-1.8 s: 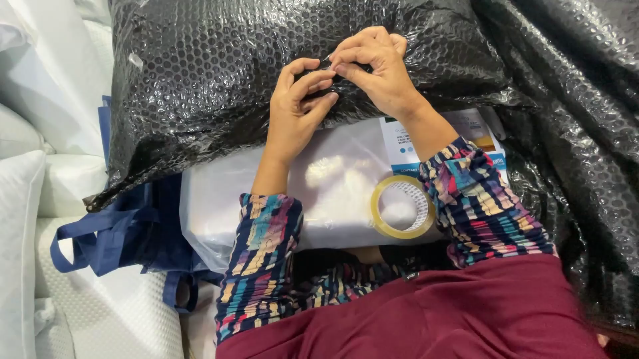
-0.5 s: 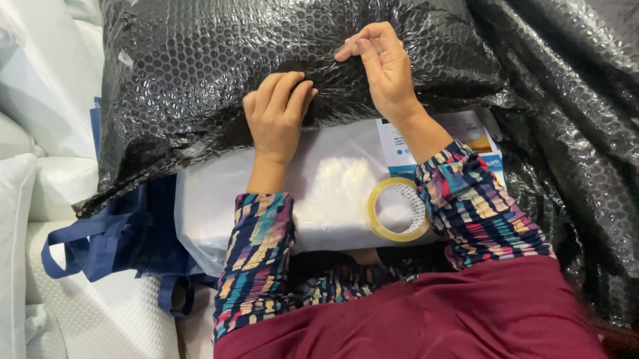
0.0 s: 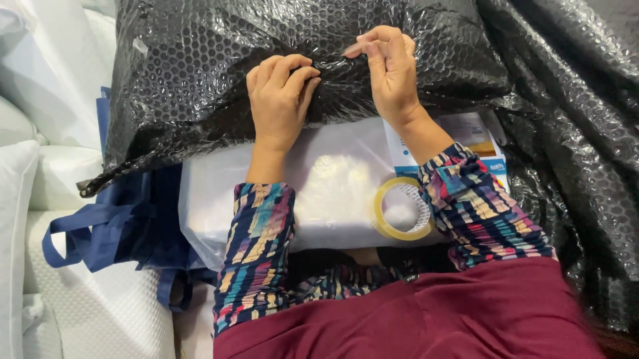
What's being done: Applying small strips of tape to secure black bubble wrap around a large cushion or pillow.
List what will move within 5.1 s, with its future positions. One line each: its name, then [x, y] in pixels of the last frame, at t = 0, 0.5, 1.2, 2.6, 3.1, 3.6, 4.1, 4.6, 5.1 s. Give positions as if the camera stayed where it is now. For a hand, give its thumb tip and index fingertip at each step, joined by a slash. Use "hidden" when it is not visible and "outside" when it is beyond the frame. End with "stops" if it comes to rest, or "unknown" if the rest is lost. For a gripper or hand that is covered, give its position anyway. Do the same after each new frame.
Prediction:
small strip of clear tape: [348, 52] [326, 65] [323, 75] [322, 85] stops
right hand: [371, 43]/[360, 40] [345, 57]/[340, 66] [337, 72]/[335, 80] [325, 111]/[330, 101] [326, 93]/[327, 69] [327, 94]/[329, 70] [322, 98]/[326, 67] [319, 65]/[332, 60] [335, 94]/[333, 59]

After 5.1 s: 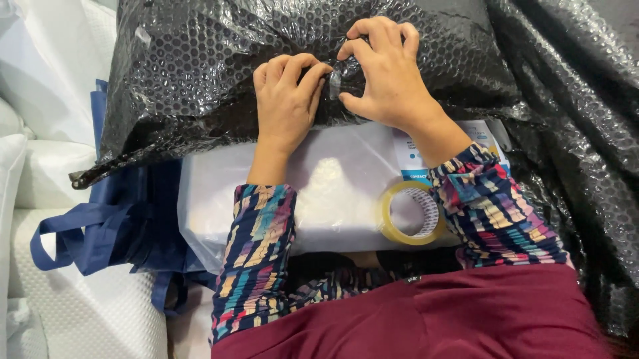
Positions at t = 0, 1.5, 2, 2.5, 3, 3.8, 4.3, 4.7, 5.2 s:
pillow wrapped in black bubble wrap: [298, 55] [302, 55] [306, 53] [306, 52] [308, 47] [283, 37] stops
small strip of clear tape: [334, 83] [343, 80] [354, 85] stops
left hand: [320, 74]/[326, 68] [338, 94]/[325, 69] [338, 100]/[328, 68] [353, 105]/[329, 67] [352, 104]/[329, 68] [356, 114]/[350, 83] [416, 101]/[412, 94] [456, 106]/[459, 98] [458, 125]/[475, 110]
right hand: [345, 94]/[345, 59] [343, 69]/[344, 61] [380, 94]/[377, 60] [491, 88]/[504, 53] [488, 91]/[501, 53] [470, 119]/[474, 110] [495, 120]/[494, 113] [497, 111]/[495, 100] [502, 124]/[530, 110]

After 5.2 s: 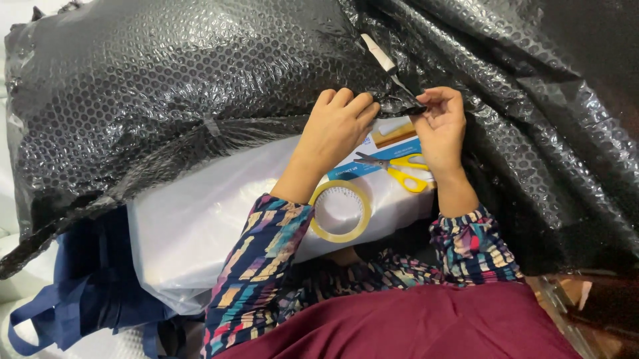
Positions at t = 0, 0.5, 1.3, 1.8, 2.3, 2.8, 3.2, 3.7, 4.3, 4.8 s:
roll of clear yellowish tape: [339, 211] [339, 211] [339, 211] [339, 211] [339, 211] [339, 211] [336, 208] [332, 207] [342, 198] [300, 208]
pillow wrapped in black bubble wrap: [182, 88] [184, 84] [183, 81] [178, 85] [169, 87] [174, 93] [166, 101] [133, 137] stops
left hand: [366, 124]/[375, 107] [362, 120]/[382, 109] [337, 120]/[332, 106] [327, 109]/[323, 103] [313, 102]/[300, 107] [291, 132]/[282, 129] [315, 195]/[312, 201] [309, 239]/[303, 201] [315, 229]/[304, 210] [304, 225]/[287, 196]
right hand: [413, 111]/[431, 93] [415, 112]/[410, 99] [383, 105]/[377, 104] [379, 84]/[375, 85] [378, 85]/[365, 87] [376, 78]/[374, 77] [390, 85]/[401, 66] [329, 239]/[320, 220] [354, 210]/[349, 178] [316, 225]/[324, 187]

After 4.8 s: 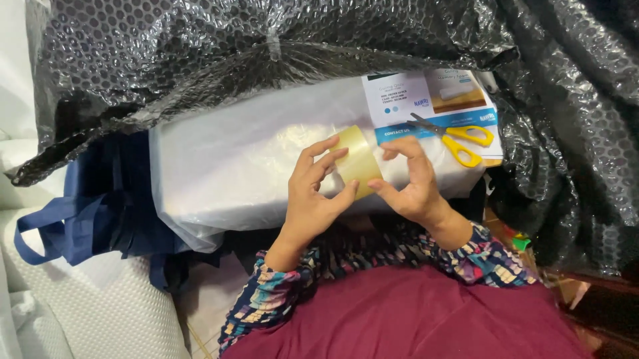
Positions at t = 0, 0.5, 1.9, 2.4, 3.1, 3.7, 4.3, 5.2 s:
left hand: [357, 181]/[345, 147] [371, 184]/[360, 148] [362, 176]/[352, 146] [363, 178]/[352, 146] [366, 180]/[345, 136] [372, 183]/[351, 150] [372, 186]/[353, 156] [354, 159]/[331, 151]
right hand: [367, 184]/[385, 145] [365, 164]/[371, 164] [353, 170]/[359, 164] [351, 161]/[355, 160] [345, 148]/[347, 143] [352, 162]/[359, 158] [349, 158]/[359, 157] [350, 141]/[352, 139]

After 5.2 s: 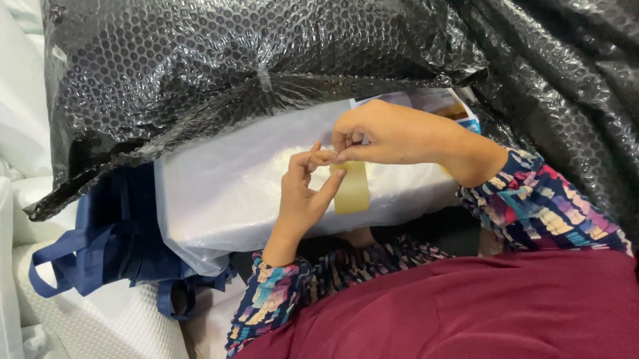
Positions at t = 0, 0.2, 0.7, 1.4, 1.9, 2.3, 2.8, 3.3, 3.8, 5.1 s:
yellow-handled scissors: [437, 153] [437, 153] [437, 153] [437, 146] [437, 145] [437, 146] [410, 148] [369, 140] [382, 128] [403, 152]
left hand: [345, 173]/[323, 167] [342, 170]/[333, 186] [344, 168]/[361, 172] [346, 171]/[359, 160] [344, 169]/[343, 182] [339, 174]/[337, 192] [353, 171]/[346, 186] [347, 176]/[344, 185] [346, 184]/[345, 185] [344, 152]/[357, 143]
right hand: [339, 157]/[340, 155] [342, 159]/[341, 156] [351, 159]/[343, 144] [450, 169]/[452, 163] [454, 165]/[452, 159] [452, 166]/[455, 157] [398, 176]/[405, 161] [356, 169]/[370, 143] [362, 155]/[380, 137] [428, 165]/[409, 151]

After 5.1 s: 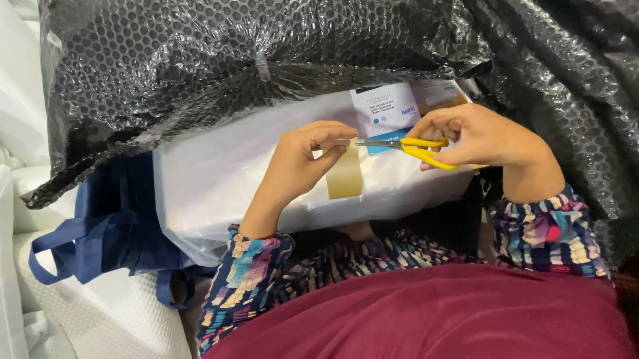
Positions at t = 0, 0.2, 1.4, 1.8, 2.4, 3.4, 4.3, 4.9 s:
roll of clear yellowish tape: [343, 170] [344, 171] [343, 170] [342, 170] [341, 170] [341, 172] [345, 168] [352, 153]
yellow-handled scissors: [402, 146] [399, 143] [391, 140] [389, 139] [385, 139] [372, 140] [419, 128] [420, 125]
left hand: [343, 145]/[356, 136] [343, 145]/[356, 135] [341, 147]/[357, 135] [341, 145]/[356, 135] [340, 146]/[353, 132] [340, 148]/[355, 133] [345, 145]/[356, 103] [348, 133]/[334, 75]
right hand: [429, 160]/[410, 145] [422, 157]/[404, 142] [416, 148]/[396, 138] [410, 148]/[396, 141] [409, 158]/[394, 136] [392, 156]/[382, 137] [434, 142]/[433, 125] [378, 164]/[382, 131]

